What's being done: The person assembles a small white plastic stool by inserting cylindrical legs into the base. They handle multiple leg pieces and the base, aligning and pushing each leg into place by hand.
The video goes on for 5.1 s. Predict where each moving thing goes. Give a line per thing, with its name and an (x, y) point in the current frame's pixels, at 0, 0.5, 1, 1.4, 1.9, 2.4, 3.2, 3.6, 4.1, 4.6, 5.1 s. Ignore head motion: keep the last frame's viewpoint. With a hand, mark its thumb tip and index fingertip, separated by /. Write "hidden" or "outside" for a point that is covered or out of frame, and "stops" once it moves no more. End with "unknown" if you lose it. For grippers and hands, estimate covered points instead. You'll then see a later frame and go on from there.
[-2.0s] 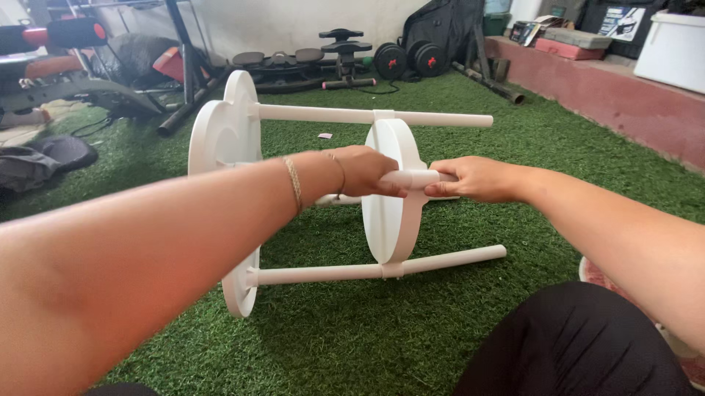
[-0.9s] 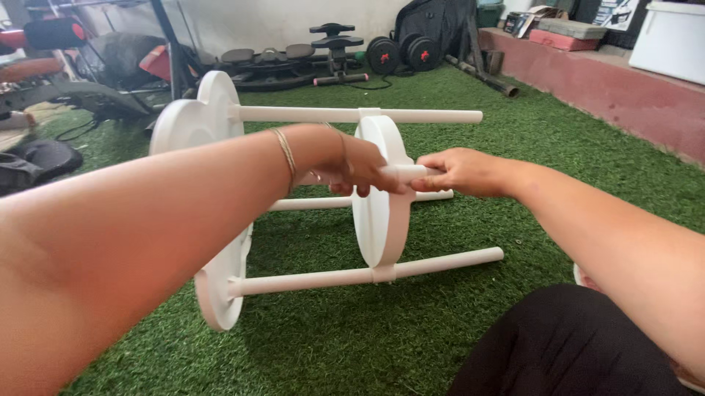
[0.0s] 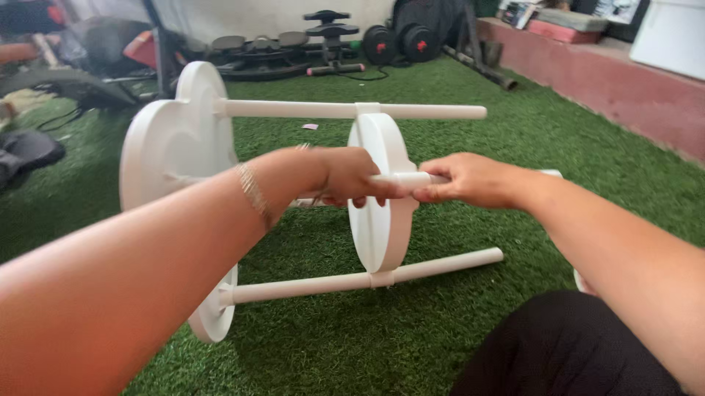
white cloud-shaped plastic top: (185, 187) (170, 190) (172, 216) (166, 204) (175, 216) (190, 220) (190, 220) (190, 220) (190, 220) (177, 231) (176, 213)
round white base with legs: (381, 195) (381, 197) (377, 199) (383, 197) (381, 196) (380, 197) (387, 200) (387, 200) (387, 200) (388, 191) (369, 175)
white plastic leg tube: (289, 185) (285, 192) (285, 191) (291, 193) (294, 186) (285, 221) (639, 183) (599, 243) (571, 246) (588, 272) hidden
white plastic leg tube: (302, 287) (302, 287) (302, 287) (302, 287) (302, 287) (302, 287) (302, 287) (302, 287) (302, 287) (319, 283) (317, 192)
white plastic leg tube: (300, 202) (300, 202) (300, 202) (300, 202) (300, 202) (300, 202) (300, 202) (300, 202) (300, 202) (300, 232) (297, 274)
white plastic leg tube: (291, 109) (291, 109) (291, 109) (291, 109) (291, 109) (291, 109) (291, 109) (291, 109) (291, 109) (291, 123) (275, 183)
left hand: (399, 194)/(376, 209) (372, 213)/(372, 178) (386, 188)/(382, 210) (373, 209)/(373, 184) (373, 199)/(350, 197) (368, 177)/(381, 211) (220, 67)/(199, 3) (93, 150)/(62, 108) (209, 234)/(135, 193) (205, 211)/(188, 209) (213, 191)/(180, 150)
right hand: (413, 197)/(415, 193) (416, 201)/(419, 197) (413, 197)/(411, 194) (420, 196)/(420, 195) (419, 195)/(420, 193) (418, 192)/(427, 196) (629, 209)/(651, 211) (597, 259)/(616, 258) (558, 248)/(572, 232) (395, 232)/(396, 226) (377, 120)/(393, 126)

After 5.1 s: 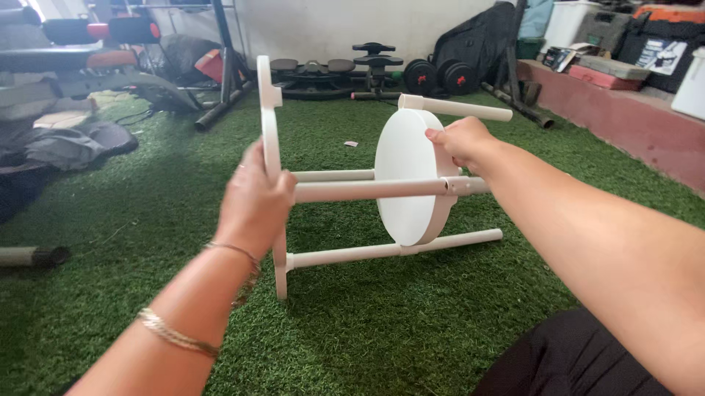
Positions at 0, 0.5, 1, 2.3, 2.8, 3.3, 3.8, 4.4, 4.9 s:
round white base with legs: (415, 178) (400, 180) (397, 183) (409, 198) stops
white plastic leg tube: (367, 190) (364, 176) (362, 168) (348, 166) (348, 177) (353, 179) (356, 168) (355, 169) (342, 161)
white plastic leg tube: (347, 254) (337, 265) stops
white plastic leg tube: (336, 176) (342, 184) (353, 197) stops
left hand: (286, 176)/(262, 142) (296, 176)/(249, 119) (282, 155)/(251, 98) (256, 147)/(242, 115) (375, 202)/(385, 159) (365, 195)/(379, 170) (362, 188)/(380, 166) (362, 188)/(375, 167) (344, 167)/(354, 158)
right hand: (421, 137)/(435, 144) (291, 188)/(313, 184) (290, 172)/(310, 172) (278, 172)/(285, 151) (419, 199)/(417, 154) (462, 194)/(452, 183) (454, 195)/(451, 182) (457, 195)/(451, 184) (459, 194)/(458, 184)

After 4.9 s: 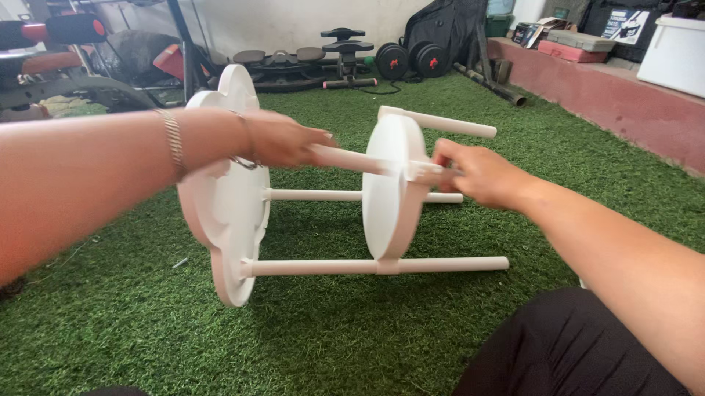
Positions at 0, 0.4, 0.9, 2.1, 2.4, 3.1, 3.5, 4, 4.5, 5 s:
white cloud-shaped plastic top: (226, 189) (226, 189) (226, 189) (247, 184) (231, 183) (205, 179) (214, 180) (224, 191) (237, 192) (242, 186)
round white base with legs: (394, 188) (390, 191) (401, 195) (408, 186) (398, 165) (382, 166) (387, 167) (385, 179) (398, 182) (390, 177)
white plastic leg tube: (314, 154) (345, 98) (605, 130) (625, 275) stops
white plastic leg tube: (314, 267) (314, 267) (314, 267) (336, 268) (335, 247) (319, 195) (330, 187) (316, 179) (343, 168) (326, 172)
white plastic leg tube: (316, 195) (316, 195) (316, 195) (331, 198) (316, 229) (325, 259) stops
left hand: (316, 160)/(327, 150) (353, 106)/(353, 99) (442, 114)/(386, 69) (248, 242)/(230, 233) (239, 180)/(223, 170) (235, 200)/(208, 171) (250, 189)/(201, 135) (240, 165)/(211, 120) (250, 149)/(219, 109) (385, 197)/(377, 163)
right hand: (440, 180)/(439, 170) (428, 177)/(432, 160) (611, 175)/(620, 169) (424, 263)/(431, 247) (412, 199)/(414, 193) (265, 218)/(290, 205) (271, 193)/(282, 193) (263, 182)/(286, 191) (314, 178)/(311, 156) (431, 179)/(429, 146)

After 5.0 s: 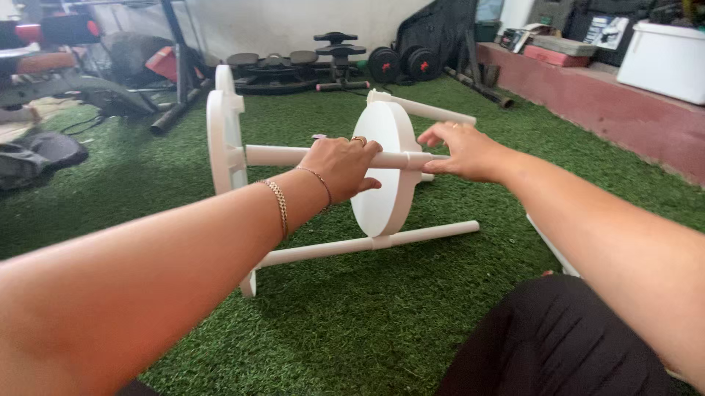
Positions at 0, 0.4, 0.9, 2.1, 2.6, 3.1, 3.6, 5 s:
white cloud-shaped plastic top: (229, 171) (229, 171) (229, 171) (229, 171) (229, 171) (229, 171) (238, 171) (248, 165)
round white base with legs: (384, 169) (394, 169) (393, 168) (398, 165) (398, 165) (398, 165) (383, 167) (391, 174)
white plastic leg tube: (325, 157) (339, 160) (335, 153) (631, 204) (609, 251) hidden hidden hidden
white plastic leg tube: (316, 250) (316, 250) (316, 250) (316, 250) (316, 250) (316, 250) (321, 243) (361, 178)
left hand: (380, 186)/(373, 155) (400, 167)/(384, 178) (398, 176)/(401, 161) (356, 117)/(328, 95) (152, 81)/(151, 55) (247, 197)/(197, 172) (255, 205)/(234, 187) (289, 170)/(256, 148)
right hand: (424, 171)/(422, 140) (432, 168)/(429, 147) (435, 167)/(432, 156) (650, 233)/(646, 223) (630, 275)/(616, 262) (478, 210)/(472, 205) (401, 180)/(397, 177) (291, 176)/(310, 178)

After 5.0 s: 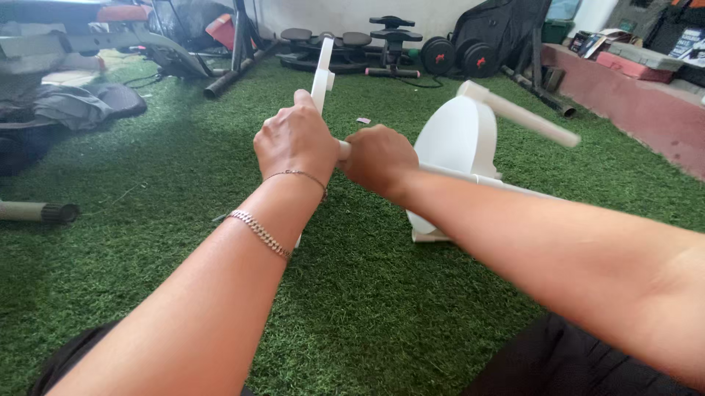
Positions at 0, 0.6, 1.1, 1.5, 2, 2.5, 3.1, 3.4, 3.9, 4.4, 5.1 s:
white cloud-shaped plastic top: (315, 132) (322, 115) (225, 147) (205, 174) (206, 214) stops
round white base with legs: (454, 163) (455, 162) (482, 149) (454, 166) (441, 168) (420, 161) (437, 172) (442, 170) (451, 174) (443, 159) (444, 164)
white plastic leg tube: (408, 164) (395, 167) (433, 174) (428, 160) (405, 176) (392, 195) (394, 167) (417, 170) (475, 169) outside (690, 271)
left hand: (337, 146)/(306, 119) (322, 126)/(314, 114) (185, 83)/(160, 91) (214, 187)/(225, 168) (298, 192)/(294, 198) (420, 207)/(414, 189) (436, 188)/(418, 170) (445, 175)/(433, 199) (457, 116)/(458, 137) (560, 139)/(524, 124) (465, 175)/(476, 154)
right hand: (336, 153)/(354, 158) (335, 160)/(345, 161) (354, 153)/(362, 160) (352, 153)/(358, 154) (322, 188)/(325, 176) (312, 287)/(305, 224) (485, 149)/(460, 169) (495, 151)/(474, 165) (503, 151)/(474, 181) (659, 223)/(636, 213) (682, 299)/(680, 281)

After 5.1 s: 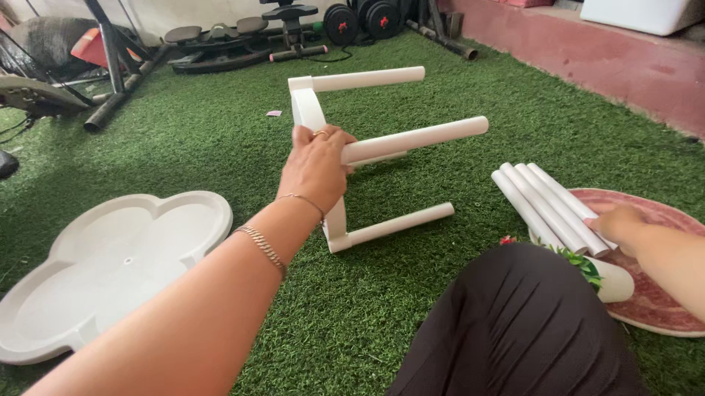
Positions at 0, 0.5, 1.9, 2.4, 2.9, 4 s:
round white base with legs: (321, 165) (294, 183) (214, 216) (214, 215) (220, 216) (206, 211)
white plastic leg tube: (573, 206) (553, 210) (553, 210) hidden hidden hidden
left hand: (347, 170)/(354, 145) (299, 165)/(295, 134) (223, 192)/(203, 192) (225, 183)/(192, 171) (261, 223)/(261, 201) (245, 232)/(235, 194)
right hand: (586, 223)/(582, 206) (515, 167)/(521, 156) (277, 236)/(286, 221) (266, 238)/(291, 234) (283, 242)/(315, 232) (285, 218)/(303, 202)

